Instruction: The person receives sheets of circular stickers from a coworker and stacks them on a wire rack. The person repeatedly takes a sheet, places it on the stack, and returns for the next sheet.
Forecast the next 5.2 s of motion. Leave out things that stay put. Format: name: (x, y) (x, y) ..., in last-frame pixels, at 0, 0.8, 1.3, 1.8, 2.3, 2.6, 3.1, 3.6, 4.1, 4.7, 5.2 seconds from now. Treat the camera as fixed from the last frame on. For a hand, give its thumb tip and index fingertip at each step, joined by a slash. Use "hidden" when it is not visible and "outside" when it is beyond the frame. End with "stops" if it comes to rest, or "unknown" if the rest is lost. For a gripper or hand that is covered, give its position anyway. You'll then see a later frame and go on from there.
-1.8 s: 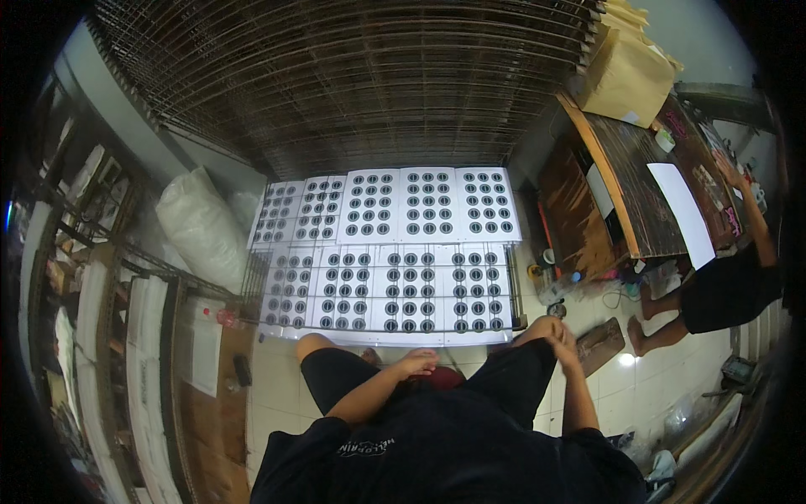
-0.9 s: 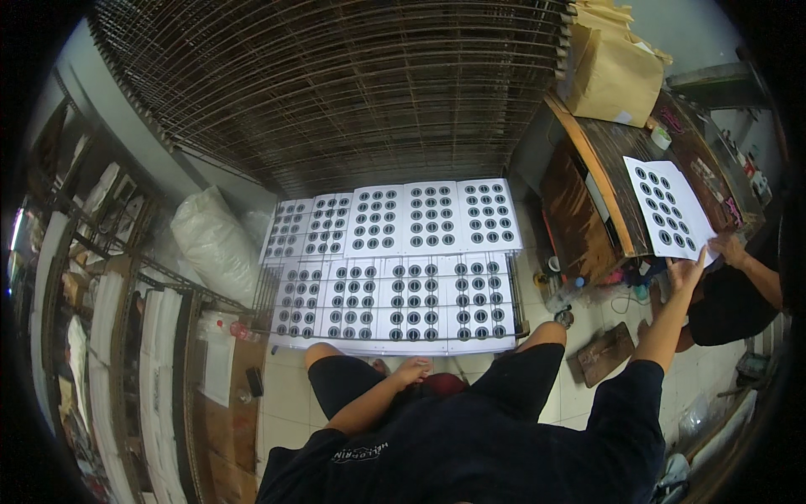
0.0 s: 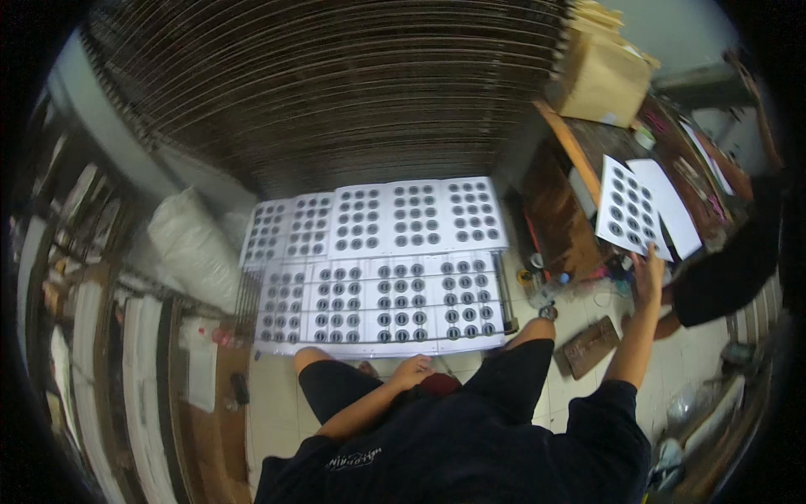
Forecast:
white sheet of black round stickers: (632, 209) (484, 203) (282, 234) (293, 238) (298, 230) stops
white sheet of black round stickers: hidden hidden hidden hidden hidden hidden hidden hidden (692, 137) (692, 137) (645, 202)
left hand: (433, 371)/(429, 359) (462, 307)/(450, 283) (296, 294)/(287, 292) (291, 267)/(288, 267) (301, 266)/(299, 266) (303, 267)/(301, 265) (307, 273)/(298, 274) (409, 341)/(408, 326) (388, 359)/(373, 345) (403, 377)/(395, 361) (404, 367)/(397, 357)
right hand: (649, 242)/(650, 236) (484, 301)/(504, 280) (519, 346)/(532, 321) (543, 354)/(548, 337) (549, 355)/(547, 337) (546, 355)/(549, 339) (547, 353)/(550, 337) (524, 347)/(538, 331) (592, 289)/(613, 285) (703, 254)/(682, 252) (665, 228)/(661, 223)

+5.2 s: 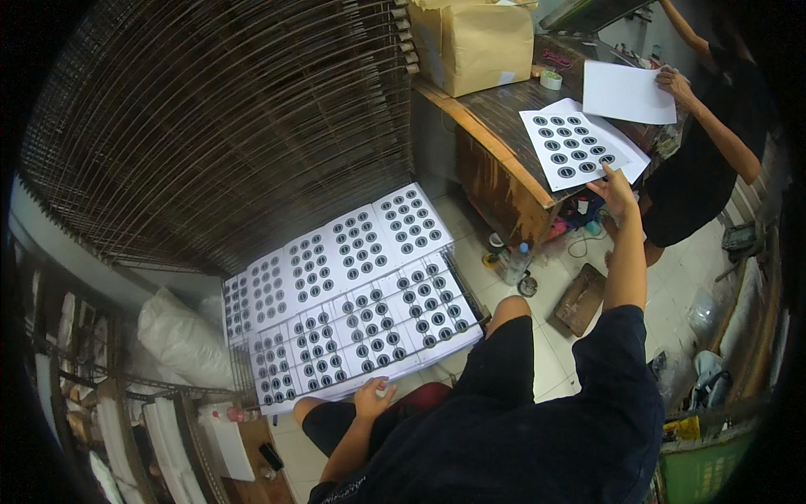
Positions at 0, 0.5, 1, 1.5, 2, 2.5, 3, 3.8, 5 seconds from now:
white sheet of black round stickers: (570, 145) (476, 181) (366, 239) (243, 335) (224, 316) (236, 307) stops
left hand: (394, 388)/(385, 380) (426, 342)/(413, 318) (395, 328)/(385, 314) (272, 382)/(268, 383) (235, 346)/(231, 345) (243, 337)/(240, 336) (244, 338)/(244, 339) (301, 392)/(295, 386) (408, 386)/(402, 379)
right hand: (604, 162)/(599, 159) (510, 246)/(511, 233) (412, 347)/(414, 314) (517, 336)/(530, 311) (538, 330)/(542, 305) (544, 332)/(546, 308) (527, 330)/(541, 305) (520, 338)/(538, 316) (622, 206)/(611, 201)

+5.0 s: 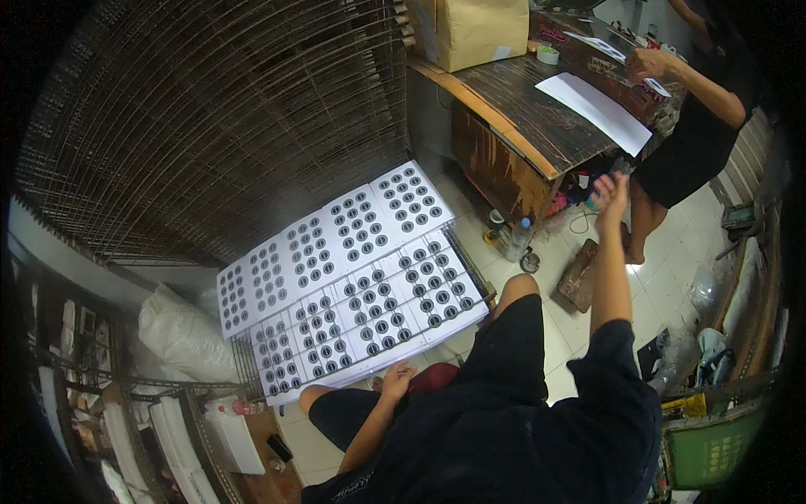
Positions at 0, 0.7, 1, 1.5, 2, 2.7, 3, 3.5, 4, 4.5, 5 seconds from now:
white sheet of black round stickers: (601, 47) (556, 125) (520, 142) (435, 280) stops
right hand: (625, 178)/(613, 173) (605, 148)/(599, 144) (577, 186)/(574, 175) (474, 305)/(477, 294) (469, 306)/(473, 297) (466, 312)/(471, 305) (466, 309)/(471, 309) (467, 308)/(464, 314) (467, 310)/(467, 316) (466, 310)/(466, 317) (471, 322)/(494, 291)

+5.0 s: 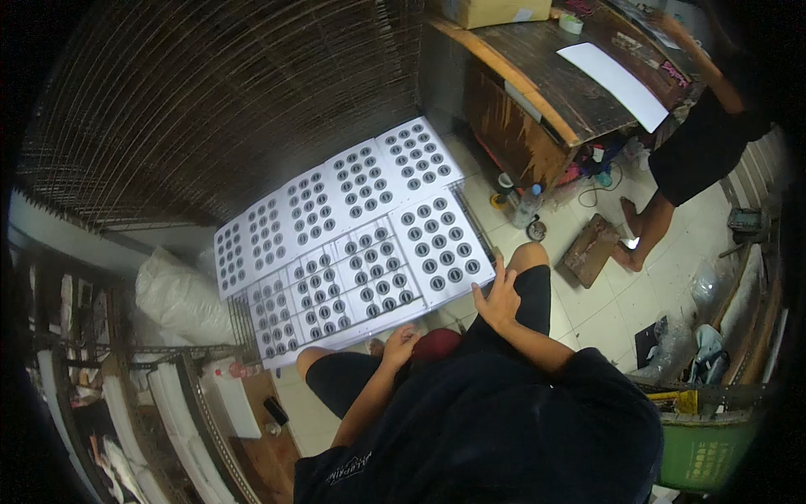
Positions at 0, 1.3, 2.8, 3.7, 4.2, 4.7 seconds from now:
white sheet of black round stickers: hidden (597, 88) (372, 273) stops
left hand: (419, 334)/(413, 325) (416, 334)/(410, 328) (381, 325)/(375, 322) (384, 328)/(376, 327) (398, 331)/(399, 331) (416, 333)/(409, 330)
right hand: (478, 288)/(503, 257) (629, 117)/(625, 115) (533, 272)/(535, 267) stops

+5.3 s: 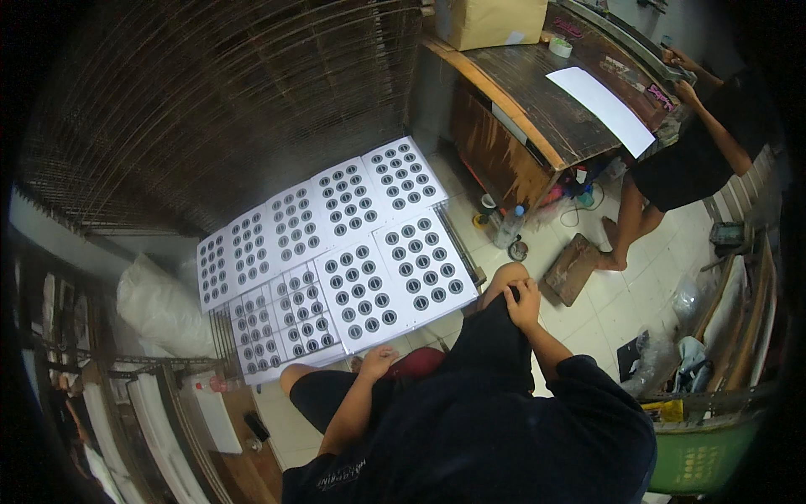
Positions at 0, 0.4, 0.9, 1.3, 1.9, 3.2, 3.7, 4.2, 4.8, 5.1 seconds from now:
white sheet of black round stickers: hidden hidden (617, 40) (617, 40) (575, 92) (292, 251) (279, 324) (293, 327) (293, 322) (297, 319)
left hand: (397, 354)/(391, 351) (395, 355)/(389, 352) (393, 355)/(385, 350) (390, 361)/(383, 356) (388, 367)/(380, 361) (338, 326)/(321, 319) (309, 365)/(301, 367) (315, 363)/(307, 364) (316, 359)/(310, 358) (318, 357)/(312, 359)
right hand: (508, 289)/(513, 285) (511, 285)/(515, 281) (619, 181)/(612, 181) (662, 152)/(638, 153) (621, 106)/(608, 111) (378, 328)/(374, 305) (490, 280)/(491, 255) (488, 281)/(489, 259) stops

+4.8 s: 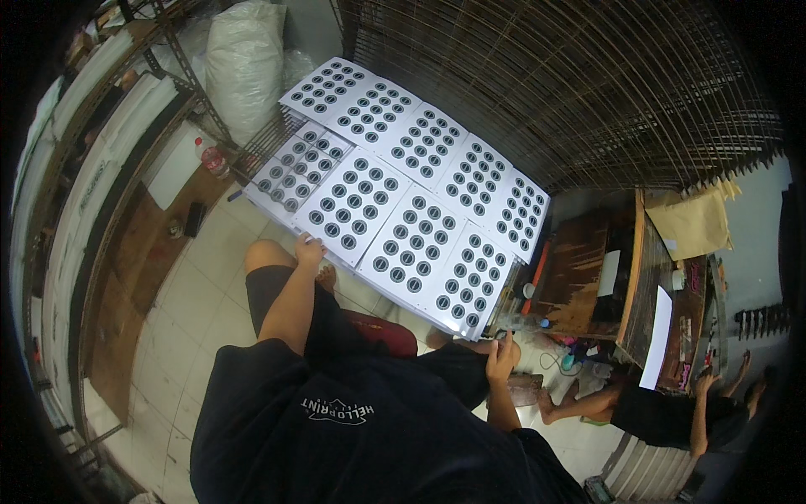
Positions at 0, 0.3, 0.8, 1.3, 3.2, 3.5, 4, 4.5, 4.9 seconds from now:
left hand: (319, 239)/(314, 232) (321, 239)/(312, 233) (307, 238)/(315, 240) (322, 248)/(311, 237) (384, 321)/(378, 321) (385, 315)/(374, 317) stops

